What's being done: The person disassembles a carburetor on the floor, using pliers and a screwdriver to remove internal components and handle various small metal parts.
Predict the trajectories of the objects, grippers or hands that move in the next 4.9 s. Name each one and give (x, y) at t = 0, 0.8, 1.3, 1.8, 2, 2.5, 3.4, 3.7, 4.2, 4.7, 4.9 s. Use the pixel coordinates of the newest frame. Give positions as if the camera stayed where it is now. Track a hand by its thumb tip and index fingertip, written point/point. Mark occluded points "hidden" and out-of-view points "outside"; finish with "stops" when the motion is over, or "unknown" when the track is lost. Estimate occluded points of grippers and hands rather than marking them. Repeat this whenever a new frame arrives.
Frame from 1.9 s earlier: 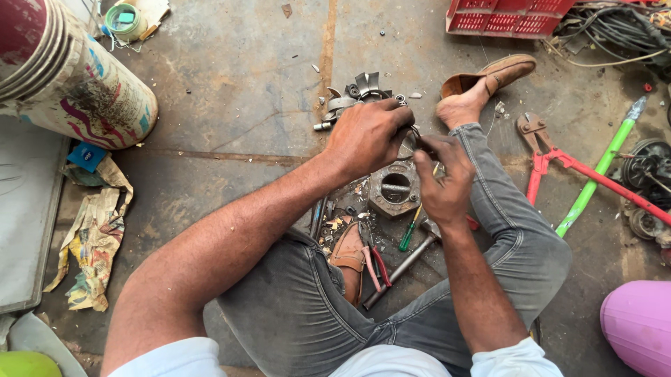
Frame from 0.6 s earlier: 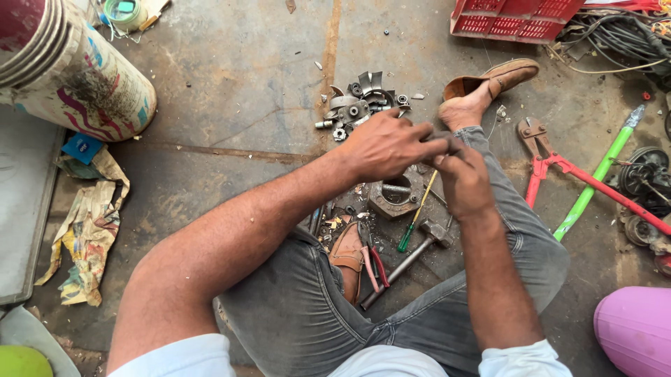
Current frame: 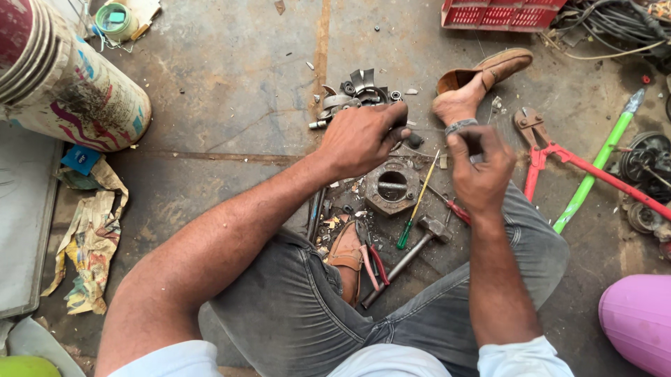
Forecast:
dark metal ring: (421, 145) (416, 132) (417, 127) (415, 126) (416, 127) (420, 132) (430, 144) (420, 153) (414, 140) (406, 125) (414, 125)
left hand: (408, 134)/(395, 121) (414, 106)/(415, 116) (418, 105)/(408, 108) (416, 111)/(408, 107) (417, 116)/(408, 107) (422, 131)/(425, 119) (409, 151)/(426, 138) (411, 146)/(419, 133) (405, 138)/(409, 130) (411, 100)/(398, 98) (413, 104)/(403, 100)
right hand: (453, 135)/(461, 137) (409, 153)/(407, 141) (418, 136)/(430, 132) (409, 136)/(424, 134) (410, 137)/(422, 135) (423, 142)/(432, 136) (434, 153)/(431, 147) (418, 158)/(422, 156) (453, 134)/(461, 131) (419, 150)/(423, 141) (420, 144)/(427, 140)

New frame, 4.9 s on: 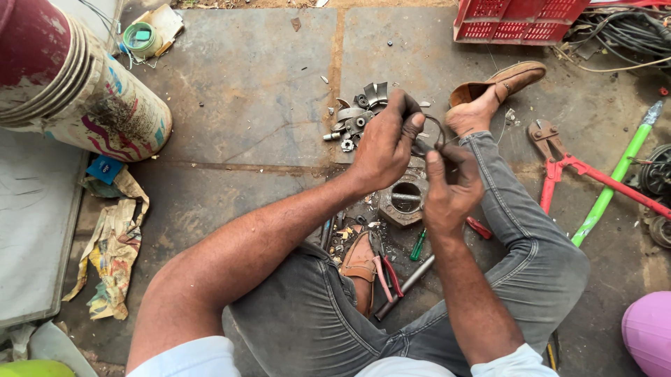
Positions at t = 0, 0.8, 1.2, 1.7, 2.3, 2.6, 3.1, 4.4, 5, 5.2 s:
dark metal ring: (425, 136) (433, 146) (432, 142) (419, 145) (434, 141) (431, 143) (430, 149) (443, 159) (454, 142) (440, 139)
thin metal wire: hidden hidden hidden (444, 144) (436, 110) (438, 112) (429, 114) hidden hidden hidden
left hand: (424, 116)/(414, 112) (431, 133)/(427, 140) (427, 144)/(424, 135) (436, 152)/(420, 139) (439, 125)/(428, 129) (439, 128)/(424, 125) (428, 129)/(431, 97) (430, 153)/(445, 144) (418, 140)/(425, 132) (433, 128)/(438, 108)
right hand: (431, 154)/(438, 151) (438, 150)/(447, 146) (433, 155)/(431, 138) (469, 143)/(470, 144) (448, 155)/(446, 137) (439, 151)/(444, 136) (450, 154)/(460, 137) (455, 151)/(451, 149) (461, 138)/(457, 133) (438, 146)/(452, 136)

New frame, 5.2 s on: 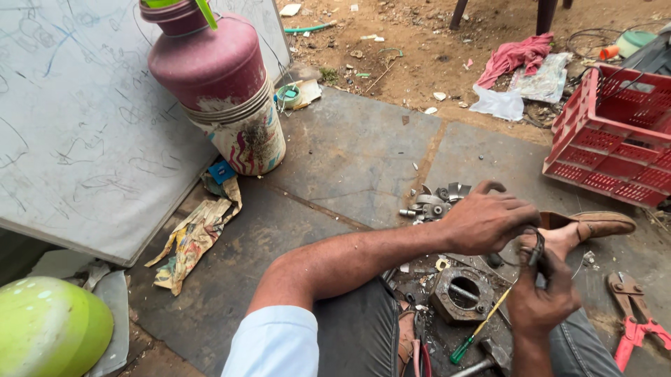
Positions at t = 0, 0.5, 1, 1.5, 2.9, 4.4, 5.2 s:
dark metal ring: (532, 246) (531, 239) (535, 255) (542, 252) (526, 269) (530, 260) (523, 253)
left hand: (529, 234)/(536, 219) (532, 226)/(529, 211) (533, 250)/(549, 235) (525, 247)/(534, 235) (521, 256)/(533, 248) (533, 247)/(528, 243) (524, 225)/(514, 220)
right hand: (526, 253)/(543, 248) (528, 256)/(530, 242) (547, 257)/(541, 244) (540, 251)/(550, 242) (552, 269)/(535, 247) (540, 269)/(545, 258) (529, 259)/(525, 252)

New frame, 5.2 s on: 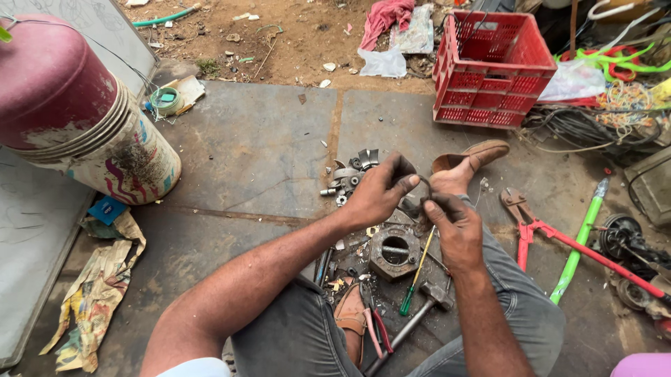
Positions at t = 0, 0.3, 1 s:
dark metal ring: (421, 202) (413, 255) (464, 92)
thin metal wire: (411, 176) (370, 166) (384, 154)
left hand: (416, 177)/(408, 174) (393, 153)/(386, 152) (402, 150)/(398, 152)
right hand: (428, 205)/(424, 200) (406, 261)/(405, 250) (449, 103)/(455, 85)

